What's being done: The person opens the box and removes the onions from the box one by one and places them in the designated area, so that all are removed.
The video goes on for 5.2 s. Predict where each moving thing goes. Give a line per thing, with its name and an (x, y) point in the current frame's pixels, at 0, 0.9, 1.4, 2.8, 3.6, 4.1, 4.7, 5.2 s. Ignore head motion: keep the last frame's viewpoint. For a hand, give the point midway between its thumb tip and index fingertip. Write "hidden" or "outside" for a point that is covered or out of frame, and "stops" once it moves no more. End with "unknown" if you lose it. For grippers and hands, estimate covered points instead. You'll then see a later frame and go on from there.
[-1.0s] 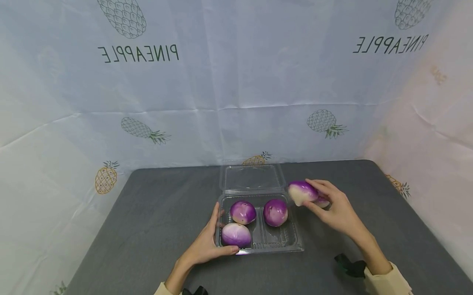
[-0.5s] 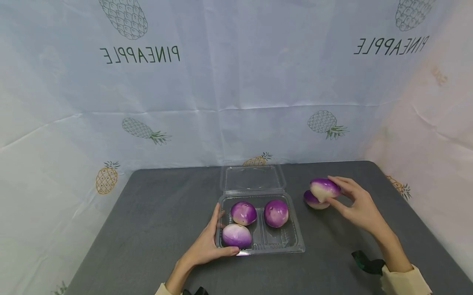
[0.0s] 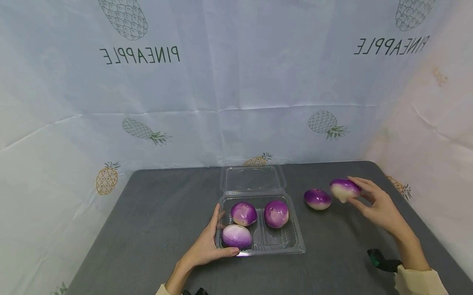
right hand: (350, 191) (347, 196) (346, 194) (342, 199) (342, 196) (334, 195) (318, 200) (297, 205)

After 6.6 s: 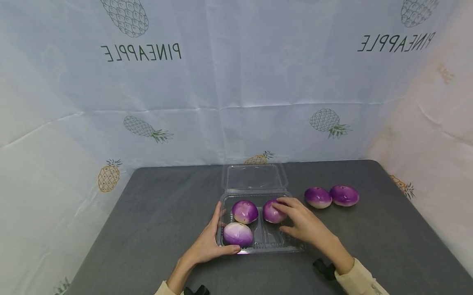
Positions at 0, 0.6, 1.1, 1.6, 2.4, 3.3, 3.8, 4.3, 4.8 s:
purple and white onion: (275, 211) (273, 211) (272, 211) (274, 209) (279, 206) (292, 200) (308, 193) (327, 189) (351, 182)
right hand: (278, 220) (273, 215) (272, 214) (274, 213) (280, 211) (295, 205) (311, 199) (331, 193) (356, 186)

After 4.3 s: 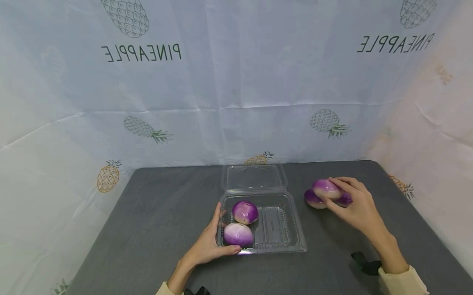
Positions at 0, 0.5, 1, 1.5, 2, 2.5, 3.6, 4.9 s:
purple and white onion: (327, 189) (351, 182) (364, 181) (370, 188) (369, 193) (367, 195) stops
right hand: (331, 193) (356, 186) (369, 184) (375, 190) (373, 195) (369, 197) (364, 194) (309, 197)

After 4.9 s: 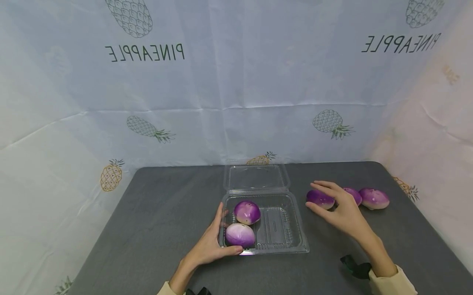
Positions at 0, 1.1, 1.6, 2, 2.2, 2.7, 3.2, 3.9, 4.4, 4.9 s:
purple and white onion: (248, 213) (248, 213) (247, 213) (247, 212) (249, 212) (252, 212) (253, 212) (259, 213) (267, 212) (278, 210)
right hand: (311, 198) (257, 217) (250, 220) (247, 218) (248, 217) (252, 216) (253, 216) (260, 217) (268, 216) (282, 215)

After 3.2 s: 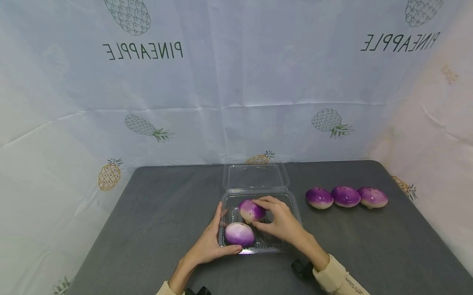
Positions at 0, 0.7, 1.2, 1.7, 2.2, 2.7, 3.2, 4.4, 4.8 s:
purple and white onion: (252, 211) (258, 213) (266, 212) (278, 209) (294, 208) (314, 214) (327, 220) stops
right hand: (253, 215) (259, 217) (267, 215) (281, 214) (298, 214) (320, 220) (333, 227) stops

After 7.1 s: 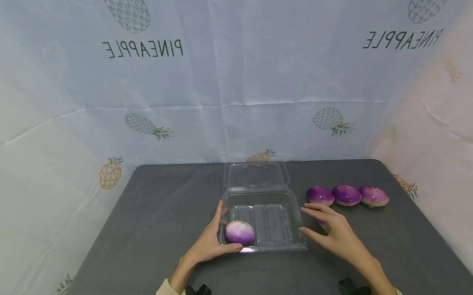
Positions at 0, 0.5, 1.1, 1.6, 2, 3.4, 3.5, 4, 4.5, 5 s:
pale purple and white onion: (240, 232) (240, 232) (240, 232) (240, 232) (240, 231) (240, 226) (240, 226) (256, 216) (280, 212) (313, 213)
right hand: (304, 223) (278, 227) (251, 230) (239, 234) (239, 235) (236, 230) (237, 230) (253, 220) (278, 217) (312, 218)

